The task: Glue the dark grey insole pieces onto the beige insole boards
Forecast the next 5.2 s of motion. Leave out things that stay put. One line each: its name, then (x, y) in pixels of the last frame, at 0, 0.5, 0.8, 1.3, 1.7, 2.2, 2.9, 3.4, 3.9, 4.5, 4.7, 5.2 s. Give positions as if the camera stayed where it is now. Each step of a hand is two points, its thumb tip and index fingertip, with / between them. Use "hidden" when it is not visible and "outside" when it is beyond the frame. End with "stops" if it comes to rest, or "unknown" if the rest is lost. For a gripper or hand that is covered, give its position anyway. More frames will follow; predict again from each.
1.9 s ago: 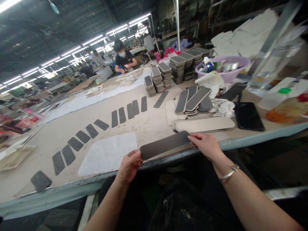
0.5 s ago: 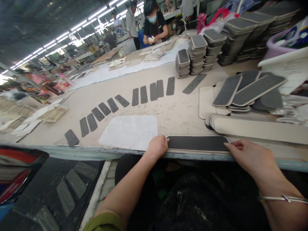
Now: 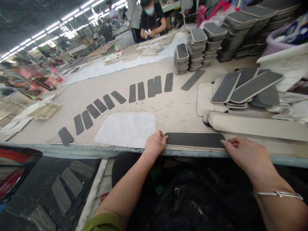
dark grey insole piece: (195, 139) (194, 139) (194, 139) (193, 138) (195, 139) (193, 138) (189, 138) (198, 139) (193, 138) (205, 132) (212, 138) (226, 167)
beige insole board: (195, 141) (195, 141) (195, 141) (195, 141) (195, 141) (195, 141) (195, 141) (195, 141) (193, 139) (206, 135) (215, 141) (232, 170)
left hand: (166, 136)/(162, 133) (167, 135)/(166, 133) (166, 134)/(166, 133) (166, 134)/(165, 132) (167, 135)/(165, 133) (166, 134)/(164, 133) (166, 134)/(163, 131) (198, 152)/(192, 134) (177, 152)/(172, 135) (175, 141)/(171, 124) (189, 145)/(184, 124) (221, 177)/(221, 176)
right hand: (223, 141)/(228, 146) (223, 142)/(228, 146) (224, 141)/(228, 145) (225, 141)/(228, 145) (225, 142)/(229, 145) (235, 140)/(234, 140) (208, 149)/(220, 136) (207, 149)/(220, 136) (216, 142)/(228, 134) (248, 136)/(244, 131) (265, 138)/(254, 131) (264, 129)/(254, 123)

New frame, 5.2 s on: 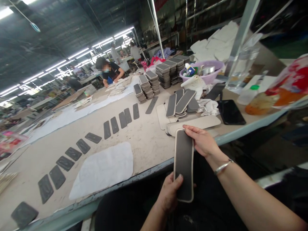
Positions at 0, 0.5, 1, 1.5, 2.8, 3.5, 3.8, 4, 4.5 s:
dark grey insole piece: (184, 165) (182, 167) (184, 167) (172, 157) (170, 103) stops
beige insole board: (184, 166) (183, 168) (183, 167) (172, 157) (170, 104) stops
dark grey insole piece: (152, 105) (152, 105) (152, 105) (152, 105) (152, 105) (152, 105) (152, 105) (152, 105) (148, 111)
beige insole board: (162, 116) (162, 116) (162, 116) (162, 116) hidden (160, 151) (156, 153) stops
left hand: (181, 175)/(186, 174) (184, 176)/(190, 177) (183, 176)/(190, 177) (172, 159)/(172, 155) unknown
right hand: (186, 130)/(184, 127) (179, 136)/(177, 139) (180, 136)/(179, 141) (181, 136)/(187, 125) (176, 172)/(167, 165) (171, 163)/(165, 149) (173, 165)/(166, 151) (174, 163)/(165, 151) (168, 157)/(164, 145)

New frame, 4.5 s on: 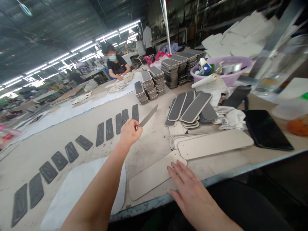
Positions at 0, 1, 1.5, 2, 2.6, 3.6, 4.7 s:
dark grey insole piece: (148, 117) (90, 211) outside outside (152, 191) (159, 182) (158, 182)
left hand: (138, 128)/(138, 127) (92, 210)/(89, 211) outside outside (121, 187)/(120, 192) (131, 181)/(129, 185) (130, 190)/(133, 186)

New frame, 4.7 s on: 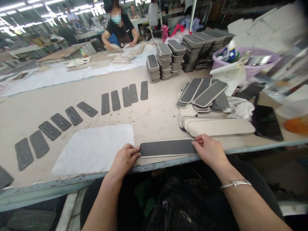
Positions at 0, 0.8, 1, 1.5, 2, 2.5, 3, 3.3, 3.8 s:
dark grey insole piece: (168, 148) (170, 149) (169, 148) (168, 148) (167, 147) (166, 148) (162, 148) (166, 149) (167, 148)
beige insole board: (168, 149) (168, 149) (168, 149) (168, 149) (168, 149) (168, 149) (162, 150) (166, 147) (166, 147)
left hand: (140, 153)/(141, 150) (139, 155)/(139, 146) (139, 154)/(143, 151) (141, 152)/(144, 153) (141, 152)/(143, 153) (141, 153)/(143, 153) (135, 151)/(140, 146) (151, 144)/(149, 135) (156, 160)/(154, 142)
right hand: (194, 142)/(195, 141) (192, 142)/(195, 143) (192, 143)/(195, 143) (193, 141)/(194, 141) (194, 141)/(196, 139) (165, 169)/(163, 148) (177, 158)/(180, 141) stops

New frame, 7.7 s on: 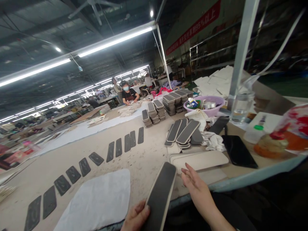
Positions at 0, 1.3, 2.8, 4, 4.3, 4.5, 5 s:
dark grey insole piece: (161, 196) (179, 131) stops
beige insole board: (162, 196) (179, 131) stops
dark grey insole piece: (141, 135) (141, 135) (141, 135) (141, 134) (140, 132) (136, 133) (142, 188)
beige insole board: hidden (185, 160) (161, 192) (156, 188) stops
left hand: (151, 205)/(154, 201) (190, 175)/(185, 161) (141, 145)/(141, 146) (142, 143)/(142, 142) (136, 136)/(134, 137) (133, 134)/(134, 136) (116, 182)/(119, 183)
right hand: (184, 174)/(186, 165) (173, 219)/(165, 210) (183, 184)/(189, 166) (171, 187)/(169, 177) unknown

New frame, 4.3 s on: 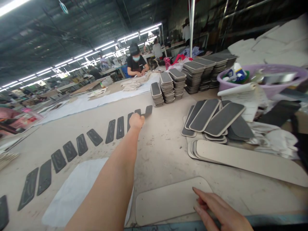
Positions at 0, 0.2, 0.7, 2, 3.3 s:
dark grey insole piece: (147, 112) (142, 111) (154, 212) (165, 211) (173, 199)
left hand: (141, 116)/(139, 117) (138, 113)/(138, 115) (103, 215)/(109, 211) (120, 229)/(122, 225) (138, 200)/(136, 207)

